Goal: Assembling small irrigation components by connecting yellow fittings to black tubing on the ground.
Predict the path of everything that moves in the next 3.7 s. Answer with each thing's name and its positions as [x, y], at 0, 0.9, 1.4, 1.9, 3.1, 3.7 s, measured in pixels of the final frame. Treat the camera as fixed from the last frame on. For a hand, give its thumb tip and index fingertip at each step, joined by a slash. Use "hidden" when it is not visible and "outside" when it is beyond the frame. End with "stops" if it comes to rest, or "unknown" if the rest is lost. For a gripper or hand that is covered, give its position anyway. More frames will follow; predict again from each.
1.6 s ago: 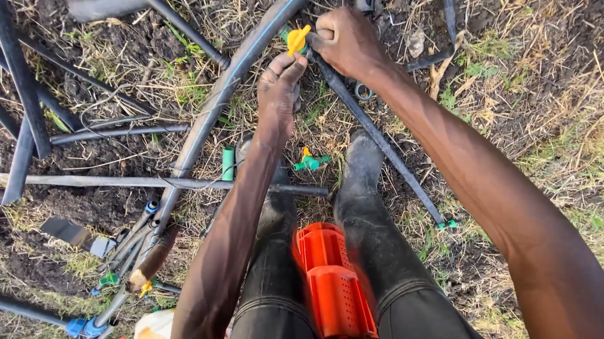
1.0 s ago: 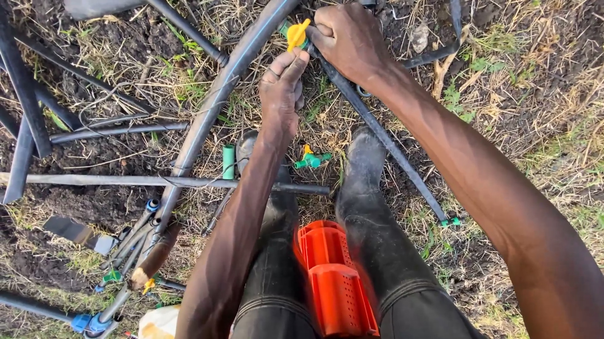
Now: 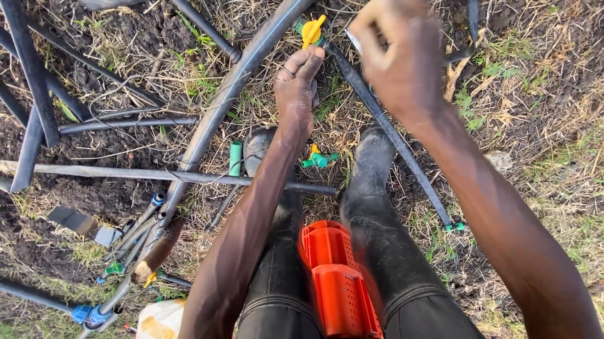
short black drip tubing: [391, 131] [392, 136] stops
thin binding wire: [289, 72] [293, 67] [306, 57] [289, 72] [292, 70] [296, 69]
left hand: [320, 53]/[318, 48] [319, 56]/[326, 57] [317, 57]/[314, 47] [317, 61]/[313, 49] [318, 61]/[318, 51] [318, 62]/[319, 51]
right hand: [352, 34]/[349, 41] [324, 56]/[329, 31] [323, 55]/[323, 35] [323, 55]/[325, 35] [325, 48]/[337, 50] [368, 70]/[394, 79]

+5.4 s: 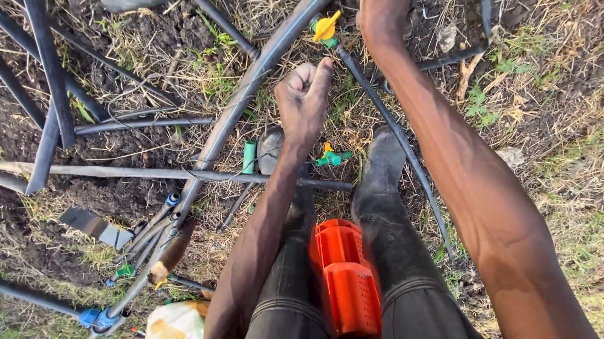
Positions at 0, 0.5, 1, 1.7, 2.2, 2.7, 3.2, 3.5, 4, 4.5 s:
thin binding wire: [335, 51] [337, 47] [340, 46] [339, 46] [337, 47] [339, 47] [338, 49] [320, 56] [334, 63] [329, 65]
left hand: [327, 62]/[315, 96] [324, 53]/[307, 87] [328, 53]/[317, 78] [333, 55]/[321, 73] [332, 54]/[327, 59] [331, 50]/[317, 74] [334, 51]/[318, 75] [332, 49]/[316, 75] [332, 49]/[320, 70] [330, 49]/[315, 74]

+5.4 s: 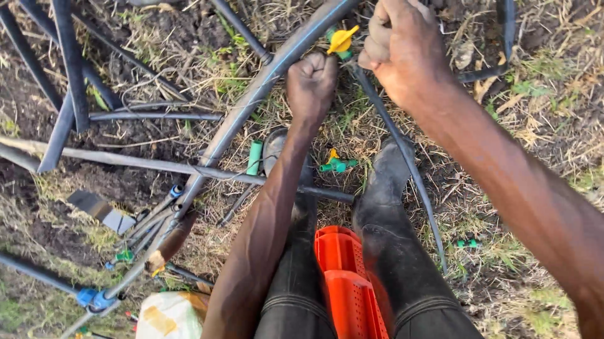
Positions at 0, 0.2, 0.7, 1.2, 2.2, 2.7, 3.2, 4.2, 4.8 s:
left hand: [331, 58]/[326, 81] [331, 64]/[326, 85] [328, 71]/[321, 94] [326, 74]/[318, 95] [315, 54]/[306, 94] [334, 44]/[339, 73] [305, 59]/[324, 72] [335, 79]/[319, 108] [336, 70]/[327, 90]
right hand: [378, 9]/[400, 30] outside/[400, 29] outside/[392, 17] [397, 17]/[395, 7] [369, 57]/[371, 67] [375, 61]/[372, 70] [369, 59]/[372, 68] [365, 49]/[389, 64] [363, 37]/[383, 46]

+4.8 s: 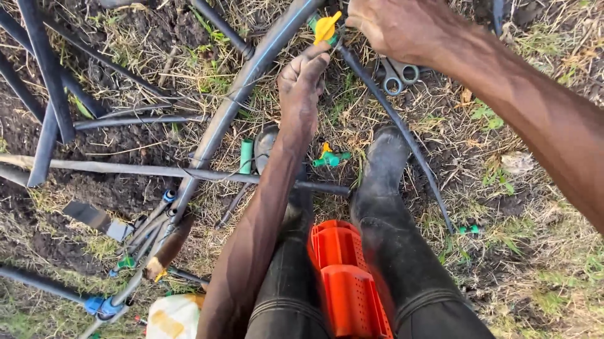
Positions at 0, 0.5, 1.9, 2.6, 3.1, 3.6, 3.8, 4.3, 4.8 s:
thin binding wire: [337, 46] [333, 48] [336, 50] [296, 65] [308, 53] [339, 47] [326, 49] [332, 44] [334, 40]
left hand: [323, 57]/[314, 79] [326, 61]/[315, 77] [322, 55]/[311, 75] [323, 58]/[320, 81] [323, 55]/[310, 84] [308, 45]/[296, 73] [302, 41]/[295, 68] [299, 35]/[294, 68] [297, 32]/[287, 67]
right hand: [349, 20]/[370, 28] [335, 32]/[355, 39] [353, 54]/[353, 55] [338, 46]/[341, 60] [340, 48]/[361, 50] [367, 41]/[361, 46] [347, 57]/[368, 78] [353, 21]/[367, 39] [356, 14]/[361, 13]

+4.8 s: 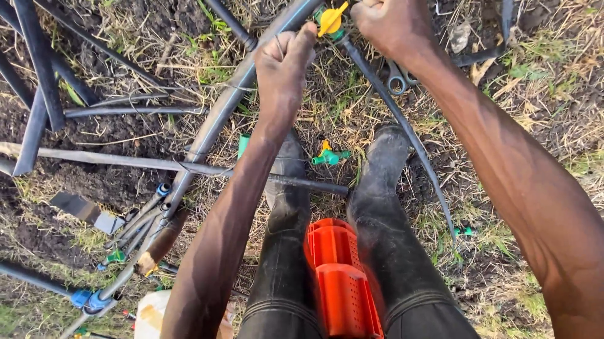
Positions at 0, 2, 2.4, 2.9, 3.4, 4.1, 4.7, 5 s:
short black drip tubing: [412, 137] [412, 137] [412, 137] [412, 137] [412, 137] [412, 137] [387, 149] [394, 149]
thin binding wire: [343, 40] [311, 47] [315, 44] [319, 41] [322, 43] [327, 50] [286, 60] hidden
left hand: [308, 30]/[295, 65] [332, 39]/[340, 40] [333, 42]/[336, 35] [327, 44]/[308, 57] [331, 46]/[313, 45] [313, 40]/[307, 68] [309, 56]/[293, 85] [258, 80]/[276, 79]
right hand: [365, 14]/[370, 13] [326, 5]/[359, 22] [344, 13]/[362, 35] [331, 88]/[337, 72] [327, 57]/[334, 61] [339, 69]/[328, 63] [343, 71]/[348, 81] [337, 66]/[332, 73]

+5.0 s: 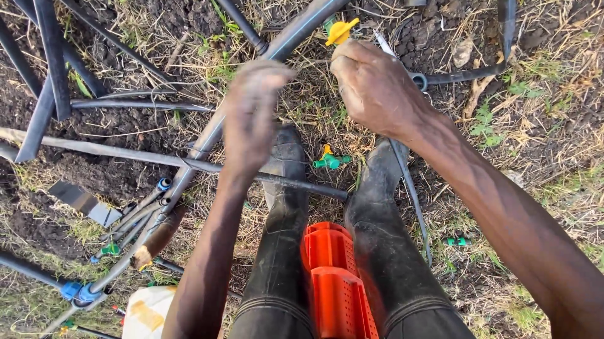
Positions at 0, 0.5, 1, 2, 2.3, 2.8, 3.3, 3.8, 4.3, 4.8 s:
green valve with yellow handle: [339, 32] [339, 34] [334, 35] [319, 23] [334, 35] [339, 48] stops
short black drip tubing: [396, 153] [401, 154] [392, 157] [392, 163] [404, 181] [407, 187] [394, 171] stops
left hand: [268, 81]/[285, 81] [133, 187]/[107, 175] [320, 68]/[319, 60] [319, 59]/[323, 40] [331, 65]/[334, 54] [335, 69]/[336, 76] [335, 75]/[341, 67] [336, 68]/[339, 63] [317, 76]/[323, 66] [312, 83]/[308, 105]
right hand: [344, 73]/[338, 78] [347, 81]/[340, 82] [340, 83]/[337, 80] [323, 59]/[321, 60] [340, 55]/[334, 58] [348, 62]/[343, 61] [359, 82]/[360, 69] [350, 68]/[345, 73] [373, 50]/[370, 68] [366, 50]/[358, 58]

